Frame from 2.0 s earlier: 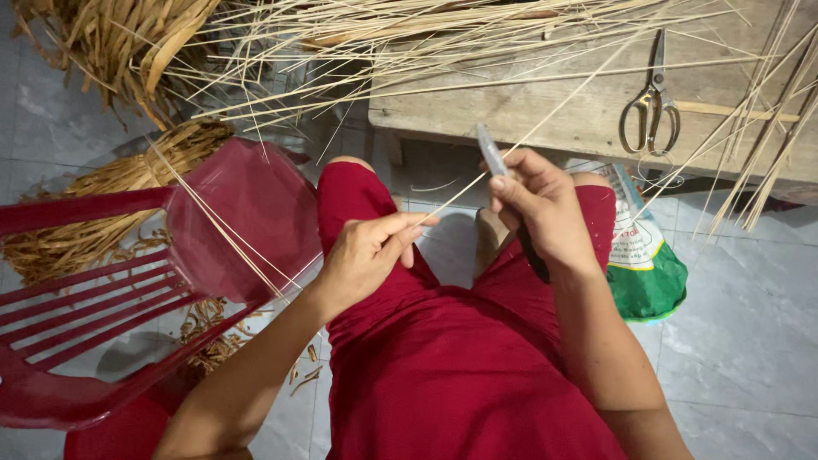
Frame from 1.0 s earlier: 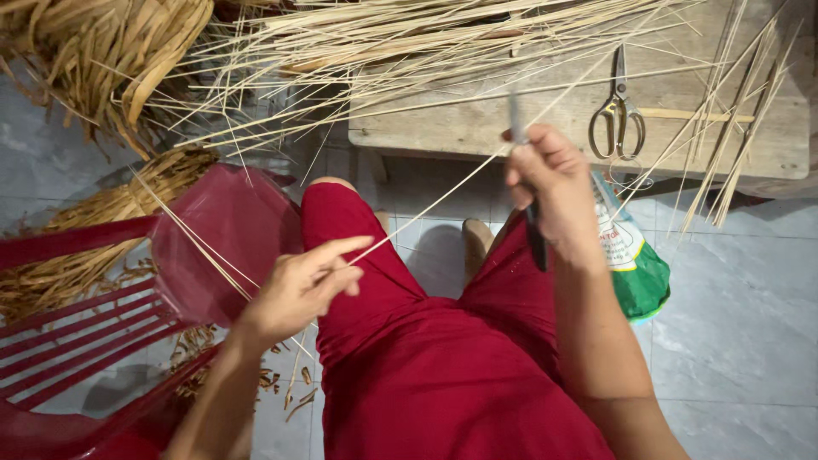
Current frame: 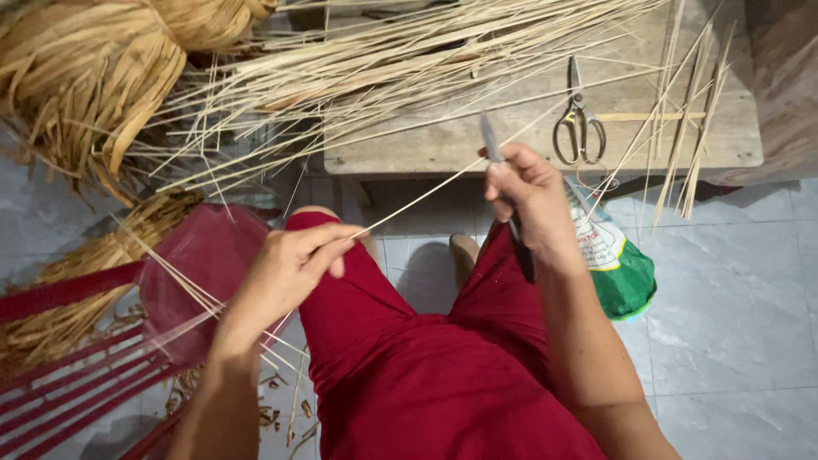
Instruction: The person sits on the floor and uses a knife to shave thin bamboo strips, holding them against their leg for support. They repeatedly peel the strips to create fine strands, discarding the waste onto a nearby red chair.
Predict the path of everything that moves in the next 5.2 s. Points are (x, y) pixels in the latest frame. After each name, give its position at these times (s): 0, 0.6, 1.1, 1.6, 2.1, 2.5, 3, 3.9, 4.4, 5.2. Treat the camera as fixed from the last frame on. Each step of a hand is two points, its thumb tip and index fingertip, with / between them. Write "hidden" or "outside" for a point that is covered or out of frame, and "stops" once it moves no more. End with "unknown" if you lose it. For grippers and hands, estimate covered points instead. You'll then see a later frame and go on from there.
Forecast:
black-handled knife: (506, 197) (611, 169) (587, 181) (609, 183) (527, 140) (505, 133) stops
metal scissors: (576, 110) (576, 110) (576, 110) (576, 110) (576, 110) (576, 110) (580, 129) (567, 181) (592, 170) (575, 145)
thin bamboo strip: (390, 216) (275, 240) (297, 233) (312, 230) (294, 210) (321, 220) (335, 222) (340, 239) (329, 237) (317, 216)
left hand: (344, 242)/(359, 227) (244, 264)/(256, 245) (280, 246)/(296, 231) (257, 257)/(271, 246) (257, 254)/(268, 240) (272, 265)/(283, 253) (292, 256)/(303, 244) (310, 255)/(321, 246) (309, 250)/(320, 241) (321, 218)/(320, 207)
right hand: (493, 166)/(489, 159) (620, 125)/(622, 105) (588, 158)/(595, 106) (615, 152)/(615, 110) (534, 121)/(534, 106) (572, 129)/(587, 105) (583, 154)/(598, 133) (555, 211)/(552, 177) (573, 194)/(571, 175) (533, 151)/(552, 133)

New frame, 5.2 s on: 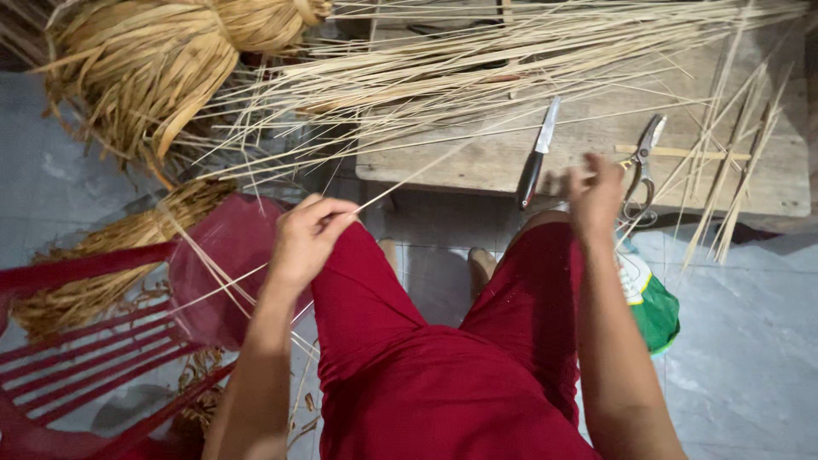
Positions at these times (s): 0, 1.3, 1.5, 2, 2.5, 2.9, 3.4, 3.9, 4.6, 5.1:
black-handled knife: (538, 152) (524, 207) (503, 210) (477, 224) (471, 234) (481, 233) (500, 223) (505, 220) (502, 226) (530, 214)
thin bamboo strip: (351, 213) (102, 196) (26, 191) (417, 176) (461, 196) (500, 197) (503, 199) (490, 205) (458, 225) (411, 258)
left hand: (355, 216)/(356, 205) outside (48, 178)/(38, 154) (362, 195)/(364, 188) (412, 230)/(411, 211) (414, 248)/(424, 240) (383, 270)/(396, 256) (421, 246)/(432, 235) (437, 238)/(447, 229) (407, 261)/(416, 249)
right hand: (569, 173)/(590, 157) (520, 210)/(513, 207) (503, 217)/(495, 201) (464, 227)/(463, 176) (462, 232)/(454, 199) (473, 233)/(463, 203) (492, 221)/(482, 200) (498, 217)/(487, 200) (495, 220)/(481, 203) (526, 205)/(519, 195)

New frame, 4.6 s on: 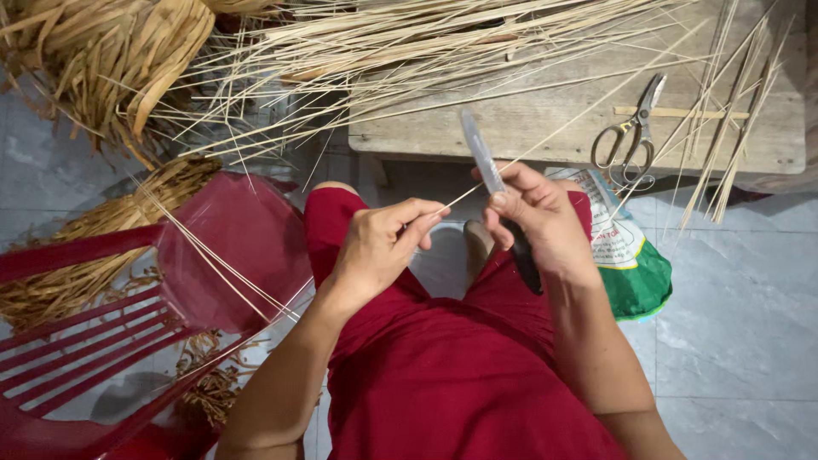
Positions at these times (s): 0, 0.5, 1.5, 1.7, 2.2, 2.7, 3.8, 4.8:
black-handled knife: (500, 202) (529, 188) (591, 153) (597, 150) (656, 137) (489, 201) (556, 193) (517, 220)
thin bamboo strip: (454, 202) (408, 238) (375, 258) (375, 260) (336, 252) (428, 198) (97, 312) (231, 280)
left hand: (433, 216)/(443, 207) (403, 242)/(411, 229) (370, 263)/(382, 247) (369, 265)/(381, 249) (351, 241)/(362, 228) (422, 206)/(436, 205) outside (237, 277)/(208, 266)
right hand: (492, 195)/(478, 179) (524, 179)/(516, 169) (586, 139)/(574, 126) (594, 135)/(583, 120) (671, 115)/(665, 94) (484, 195)/(471, 163) (557, 176)/(548, 161) (512, 200)/(503, 187)

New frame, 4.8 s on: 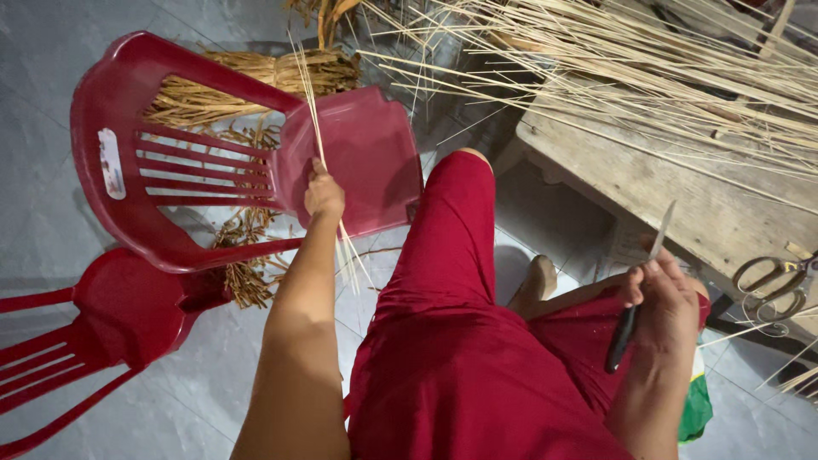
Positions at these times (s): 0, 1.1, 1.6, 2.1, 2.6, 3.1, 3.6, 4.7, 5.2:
black-handled knife: (642, 285) (611, 275) (610, 278) (614, 265) (603, 266) (604, 264) (612, 263) (635, 286) (677, 295)
thin bamboo strip: (325, 179) (322, 163) (459, 150) (459, 150) (384, 161) (332, 169) (345, 155) hidden hidden
small bunch of shaved bamboo strips: (321, 160) (317, 149) (337, 151) (337, 151) (337, 151) (325, 164) (356, 158) stops
left hand: (330, 180)/(312, 155) (334, 201)/(315, 172) (497, 210)/(521, 189) (598, 421)/(664, 417) (416, 182)/(396, 154) (350, 277)/(355, 279) (393, 232)/(390, 232) (608, 114)/(608, 111) (812, 128)/outside
right hand: (652, 264)/(647, 247) (619, 251)/(611, 232) (621, 250)/(612, 231) (624, 241)/(616, 223) (611, 239)/(602, 220) (612, 239)/(603, 221) (621, 239)/(614, 221) (641, 259)/(636, 240) (675, 283)/(688, 240)

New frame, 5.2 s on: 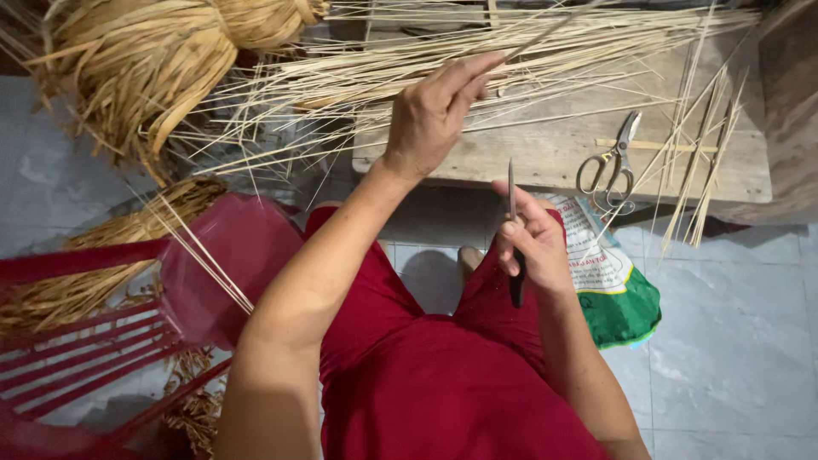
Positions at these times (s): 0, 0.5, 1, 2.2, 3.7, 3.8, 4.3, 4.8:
black-handled knife: (514, 231) (476, 263) (468, 270) (481, 257) (465, 254) stops
long bamboo strip: (518, 52) (505, 128) (525, 132) (539, 137) (553, 142) (556, 120) (555, 122) (562, 111)
left hand: (490, 78)/(502, 51) (513, 119)/(530, 109) (524, 136)/(543, 131) (413, 197)/(407, 186) (448, 207)/(454, 200) (449, 205)/(453, 194) (450, 208)/(455, 194) (448, 208)/(454, 186)
right hand: (504, 224)/(499, 186) (465, 257)/(450, 214) (460, 267)/(440, 234) (465, 237)/(449, 211) (456, 256)/(457, 185) (453, 256)/(456, 185) (459, 250)/(463, 188) (457, 255)/(465, 186)

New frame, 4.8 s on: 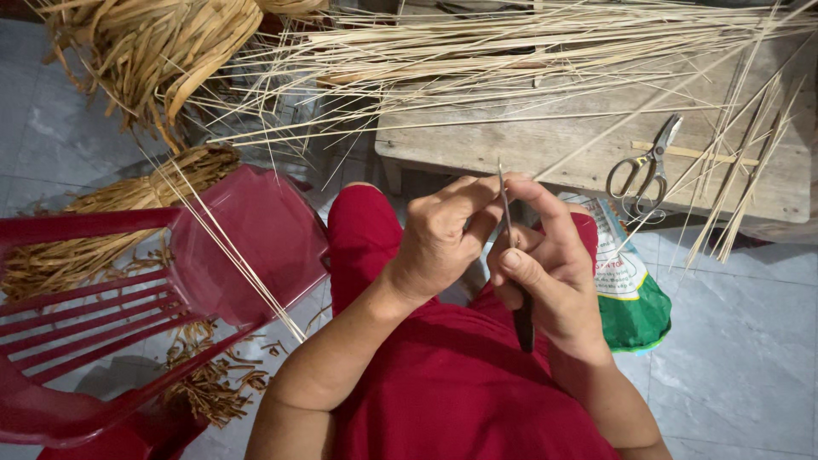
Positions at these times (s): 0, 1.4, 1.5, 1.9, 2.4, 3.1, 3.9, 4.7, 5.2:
black-handled knife: (514, 253) (527, 251) (522, 251) (518, 239) (506, 242) (492, 255) (473, 260) (490, 237) (498, 232)
long bamboo strip: (639, 111) (668, 128) (667, 138) (628, 97) (605, 111) (574, 164) (528, 165) (507, 182) (507, 185)
left hand: (495, 205)/(507, 183) (495, 202)/(520, 179) (490, 206)/(509, 179) (481, 195)/(487, 173) (475, 199)/(474, 190) (433, 230)/(449, 205) (429, 256)/(442, 235) (410, 289)/(418, 243) (430, 260)/(449, 262)
right hand: (505, 256)/(515, 183) (520, 241)/(521, 183) (514, 245)/(513, 188) (504, 233)/(509, 181) (497, 241)/(501, 187) (477, 241)/(488, 211) (453, 257)/(464, 207) (472, 234)/(481, 201) (482, 230)/(489, 194)

